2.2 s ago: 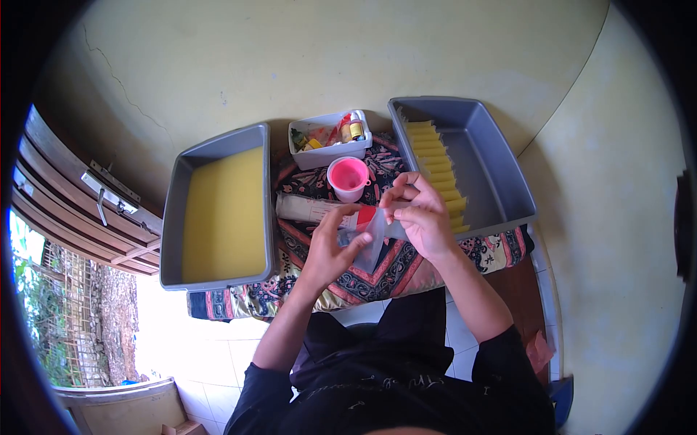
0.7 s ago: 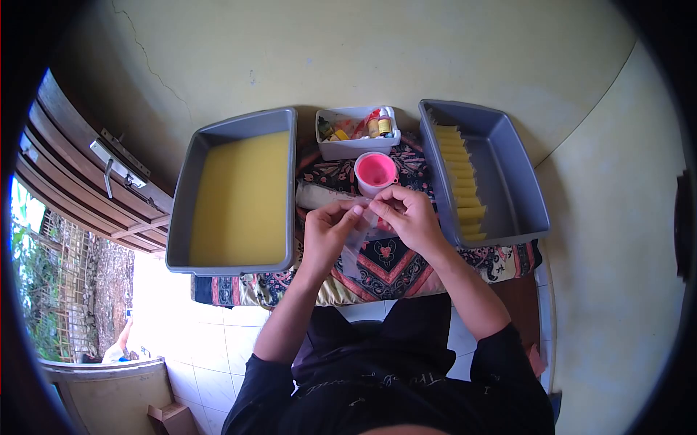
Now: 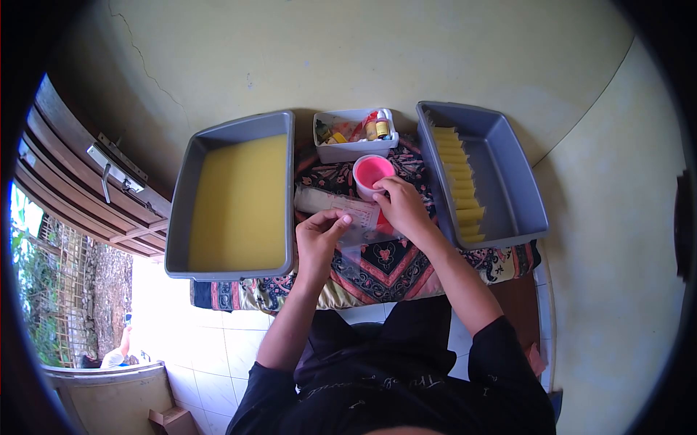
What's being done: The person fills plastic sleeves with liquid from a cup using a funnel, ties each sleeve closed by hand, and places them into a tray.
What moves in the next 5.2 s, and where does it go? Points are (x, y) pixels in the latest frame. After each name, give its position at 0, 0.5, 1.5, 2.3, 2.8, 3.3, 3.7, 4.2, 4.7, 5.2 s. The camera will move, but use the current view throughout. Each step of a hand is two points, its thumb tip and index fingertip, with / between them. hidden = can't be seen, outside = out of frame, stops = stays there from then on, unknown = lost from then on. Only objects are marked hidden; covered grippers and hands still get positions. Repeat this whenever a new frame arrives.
pink plastic funnel: (374, 173) (376, 170) (388, 176) (392, 180) (393, 180) (377, 193) (344, 198) (349, 209) (362, 206) (365, 207)
translucent white plastic cup: (370, 185) (370, 185) (370, 185) (370, 185) (370, 185) (370, 185) (370, 185) (374, 169) (383, 161) (388, 156)
clear plastic sleeve: (351, 239) (347, 237) (354, 232) (355, 233) (358, 233) (359, 238) (350, 241) (348, 254) (354, 257) (357, 261)
left hand: (348, 214)/(348, 213) (346, 214)/(346, 213) (356, 208)/(354, 206) (357, 212)/(356, 209) (361, 214)/(362, 210) (368, 216)/(365, 204) (351, 222)/(350, 213) (352, 233)/(350, 225) (364, 229)/(362, 220) (370, 229)/(366, 218)
right hand: (377, 193)/(379, 183) (381, 175)/(380, 172) (414, 189)/(408, 183) (420, 192)/(413, 186) (420, 189)/(414, 185) (400, 206)/(395, 202) (399, 179)/(398, 184) (390, 170)/(392, 179) (402, 180)/(409, 186) (403, 193)/(418, 197)

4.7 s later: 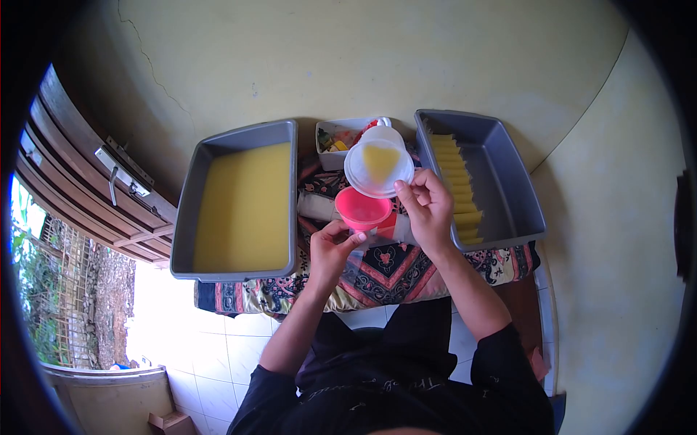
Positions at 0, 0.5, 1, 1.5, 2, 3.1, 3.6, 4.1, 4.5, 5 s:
pink plastic funnel: (363, 209) (365, 210) (356, 217) (322, 222) (235, 244) (201, 223) (200, 226) (223, 217) (304, 207) (376, 210)
translucent white plastic cup: (379, 162) (391, 167) (379, 232) (258, 284) (163, 256) (228, 219) (217, 216) (226, 201) (346, 174) (440, 154)
clear plastic sleeve: (355, 258) (357, 260) (353, 258) (326, 272) (269, 288) (236, 282) (230, 275) (254, 270) (326, 253) (373, 264)
left hand: (364, 231)/(362, 223) (370, 230)/(366, 220) (361, 237)/(357, 222) (329, 250)/(324, 231) (255, 268)/(247, 253) (217, 241)/(213, 233) (219, 245)/(213, 238) (245, 240)/(238, 229) (322, 237)/(315, 221) (380, 238)/(376, 229)
right hand: (399, 182)/(405, 188) (399, 194)/(414, 197) (395, 211)/(406, 211) (359, 220)/(372, 217) (308, 198)/(322, 206) (268, 227)/(271, 220) (264, 197)/(274, 203) (302, 172)/(309, 181) (389, 154)/(394, 166) (435, 139)/(440, 156)

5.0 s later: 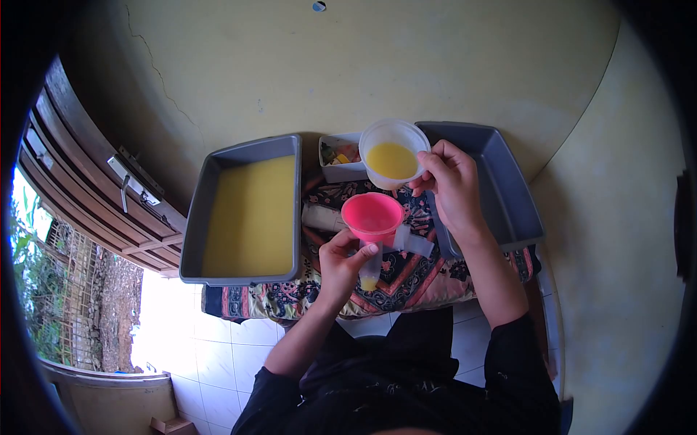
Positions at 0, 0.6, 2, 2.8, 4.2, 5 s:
pink plastic funnel: (372, 216) (374, 212) (348, 197) (346, 187) (384, 189) (384, 189)
translucent white plastic cup: (393, 154) (383, 160) (392, 170) (385, 196) stops
clear plastic sleeve: (370, 268) (371, 261) (355, 249) (356, 235) (364, 233) (396, 234)
left hand: (377, 243)/(373, 234) (379, 237)/(375, 228) (359, 224)/(354, 210) (357, 211)/(352, 197) (367, 213)/(366, 211) (387, 221)/(396, 224)
right hand: (423, 149)/(428, 164) (413, 161)/(423, 175) (413, 171)/(412, 181) (396, 195)/(397, 201) (387, 211)/(386, 195) (394, 192)/(398, 193)

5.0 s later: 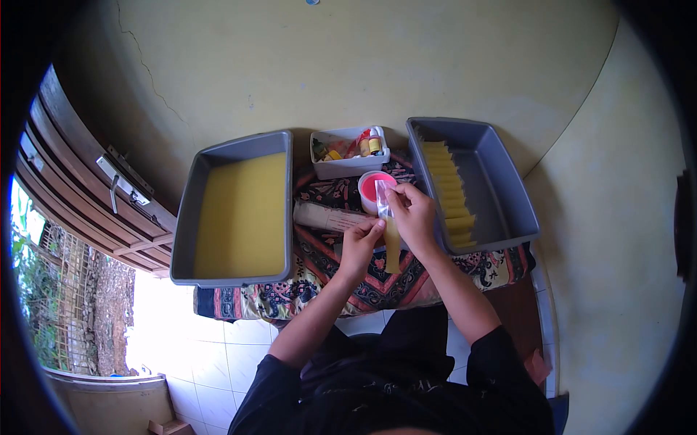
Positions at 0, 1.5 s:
left hand: (381, 219)/(390, 222) (388, 209)/(390, 207)

